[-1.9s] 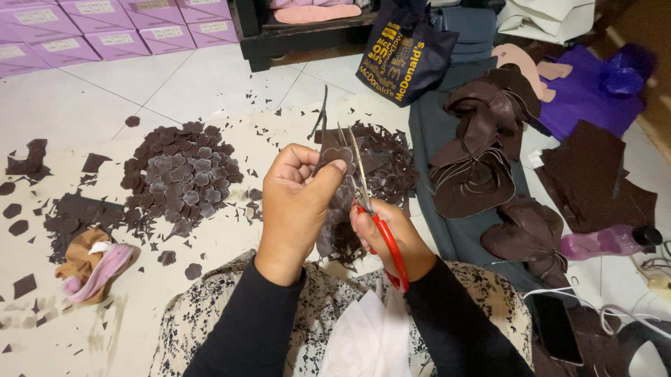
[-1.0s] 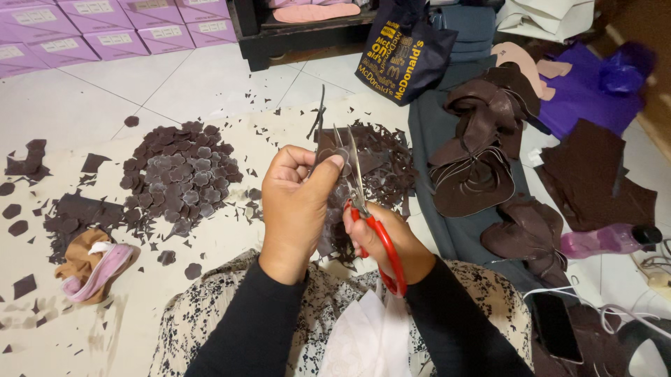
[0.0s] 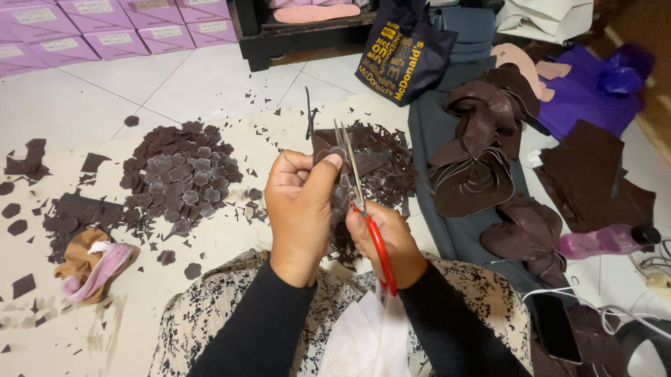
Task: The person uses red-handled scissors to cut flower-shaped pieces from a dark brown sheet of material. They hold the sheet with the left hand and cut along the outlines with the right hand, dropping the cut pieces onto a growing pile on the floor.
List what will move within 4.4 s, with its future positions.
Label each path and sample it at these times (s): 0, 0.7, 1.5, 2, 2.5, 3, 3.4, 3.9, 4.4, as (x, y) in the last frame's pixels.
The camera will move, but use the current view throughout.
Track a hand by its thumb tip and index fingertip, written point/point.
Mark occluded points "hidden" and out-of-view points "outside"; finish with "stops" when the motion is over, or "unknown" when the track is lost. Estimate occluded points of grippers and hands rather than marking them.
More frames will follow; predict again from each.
left hand: (330, 159)/(317, 167) (333, 159)/(320, 166) (331, 158)/(319, 163) (328, 156)/(317, 156) (325, 153)/(324, 150) (330, 157)/(330, 148) (338, 160)/(336, 161) stops
right hand: (352, 216)/(348, 230) (355, 214)/(354, 231) (358, 220)/(365, 234) (355, 214)/(363, 231) (354, 210)/(363, 233) (351, 223)/(355, 233) (348, 225)/(355, 230) (359, 208)/(355, 224) (356, 217)/(355, 230)

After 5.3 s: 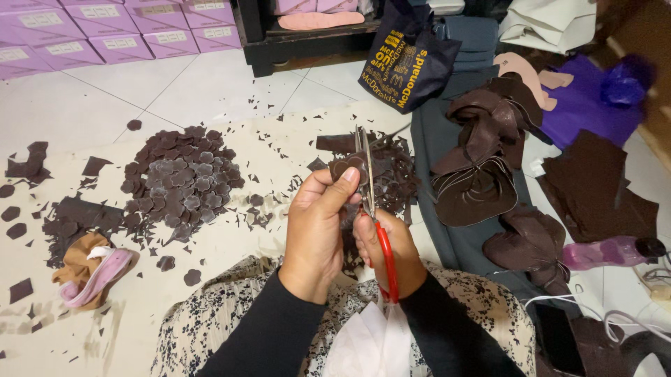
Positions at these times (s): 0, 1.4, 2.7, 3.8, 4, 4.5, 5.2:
small brown flower cutout: (347, 169) (327, 168) (327, 165) (332, 158) (333, 156) (336, 159) (337, 161)
left hand: (350, 174)/(349, 176) (338, 170)/(340, 174) (339, 169)/(340, 167) (333, 164)/(341, 161) (335, 162)/(340, 155) (339, 165)/(342, 157) (341, 167)/(344, 162)
right hand: (362, 218)/(358, 236) (364, 229)/(371, 243) (362, 226)/(369, 246) (356, 225)/(365, 239) (355, 230)/(362, 240) (354, 229)/(359, 244) (358, 222)/(358, 241)

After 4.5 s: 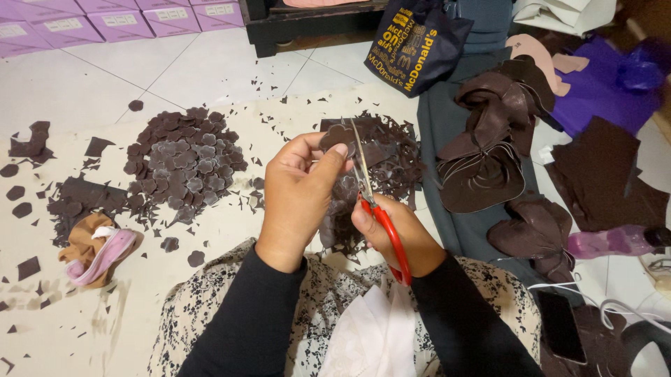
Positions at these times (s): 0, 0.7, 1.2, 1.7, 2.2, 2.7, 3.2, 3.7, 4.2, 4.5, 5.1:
small brown flower cutout: (338, 141) (339, 143) (339, 144) (338, 147) (336, 147) (334, 151) (332, 151) (332, 153) (328, 153) stops
left hand: (340, 148)/(344, 140) (343, 149)/(346, 144) (343, 151)/(347, 151) (344, 151)/(350, 150) (342, 151)/(348, 149) (342, 154)/(346, 155) (339, 153)/(345, 155) (345, 154)/(349, 155) (342, 155)/(346, 155) (341, 156)/(345, 158) (338, 159)/(341, 159)
right hand: (354, 212)/(360, 227) (359, 205)/(359, 225) (362, 204)/(360, 225) (364, 204)/(362, 224) (367, 205)/(371, 230) (363, 216)/(358, 227) (362, 209)/(364, 228) (361, 212)/(358, 221) (363, 207)/(364, 224) (364, 210)/(372, 228) (369, 213)/(377, 230)

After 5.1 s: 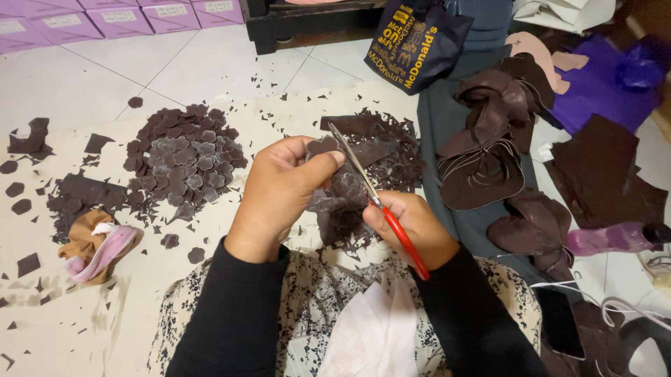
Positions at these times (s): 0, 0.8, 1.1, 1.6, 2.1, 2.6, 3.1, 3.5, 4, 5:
red-handled scissors: (377, 202) (375, 202) (372, 199) (376, 187) (354, 208) (347, 220) (334, 203) (345, 212) stops
small brown flower cutout: (324, 151) (322, 152) (323, 151) (328, 148) (328, 148) (327, 117) (313, 115) (282, 119) (279, 154) (286, 188)
left hand: (337, 156)/(341, 156) (332, 154)/(335, 163) (332, 153)/(335, 163) (337, 148)/(343, 151) (342, 144)/(346, 139) (332, 126)/(339, 109) (317, 118)/(320, 110) (280, 122)/(288, 112) (277, 156)/(284, 154) (288, 193)/(287, 187)
right hand: (368, 210)/(376, 227) (365, 212)/(371, 229) (364, 210)/(366, 225) (366, 196)/(372, 220) (348, 220)/(368, 217) (340, 228)/(357, 228) (323, 215)/(341, 201) (332, 223)/(350, 217) stops

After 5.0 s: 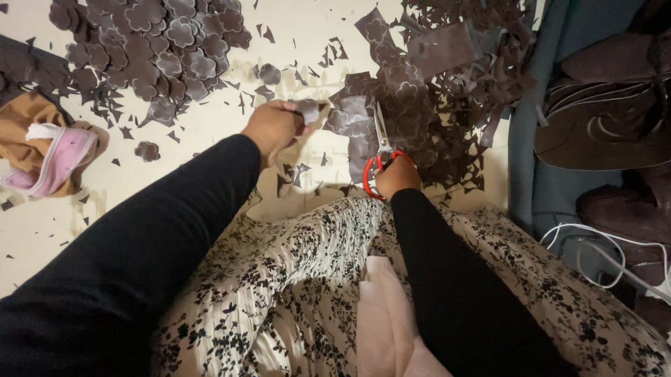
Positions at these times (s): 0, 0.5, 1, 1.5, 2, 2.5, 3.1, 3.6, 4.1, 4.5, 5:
red-handled scissors: (384, 151) (383, 149) (418, 147) (410, 149) (419, 147) (425, 145) (468, 105) (490, 116) (44, 194) (17, 183) (24, 210)
small brown flower cutout: (306, 110) (204, 73) hidden hidden hidden hidden hidden hidden hidden hidden hidden
brown strip with flower outlines: (363, 147) (363, 147) (363, 147) (376, 153) (375, 173) (384, 175) (426, 144) (432, 144) (125, 175) (66, 177) (53, 200)
left hand: (309, 119)/(308, 107) (221, 48)/(189, 33) outside (371, 138)/(363, 106) (400, 161)/(378, 140) (415, 153)/(401, 161) (457, 118)/(431, 123) (435, 142)/(427, 124) (14, 207)/(24, 193) outside outside
right hand: (372, 167)/(394, 158) (368, 159)/(384, 150) (407, 115)/(394, 141) (390, 130)/(385, 156) (395, 129)/(398, 139) (391, 129)/(405, 123) (429, 111)/(425, 110) (444, 169)/(451, 152) (89, 255)/(107, 221) (47, 216)/(51, 192) (49, 246)/(80, 222)

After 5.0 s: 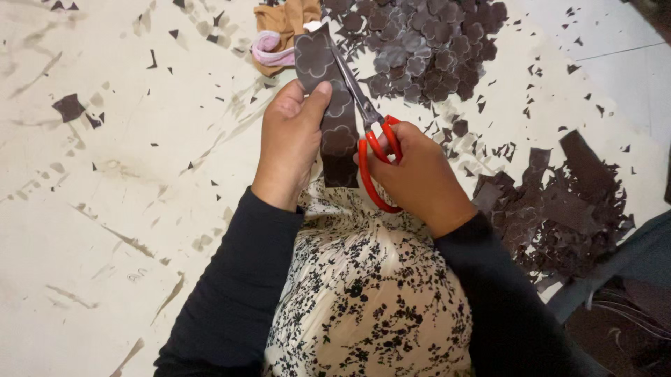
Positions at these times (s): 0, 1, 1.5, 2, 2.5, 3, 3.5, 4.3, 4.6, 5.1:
red-handled scissors: (372, 118) (365, 128) (368, 131) (366, 133) (366, 136) (370, 137) (407, 139) (550, 259) outside outside
brown strip with flower outlines: (332, 107) (331, 115) (329, 117) (331, 120) (327, 121) (333, 124) (342, 126) (543, 238) outside outside
left hand: (325, 86)/(336, 80) (319, 95)/(332, 99) (315, 104)/(320, 111) (320, 104)/(334, 104) (320, 100)/(335, 93) (325, 112)/(340, 104) (347, 106)/(357, 108) (565, 194)/(564, 197) outside outside
right hand: (364, 150)/(382, 149) (361, 161)/(369, 157) (363, 164)/(370, 161) (365, 167)/(370, 164) (354, 163)/(373, 170) (359, 168)/(376, 173) (387, 162)/(401, 170) (554, 291)/(498, 250) outside/(606, 298) outside/(612, 323)

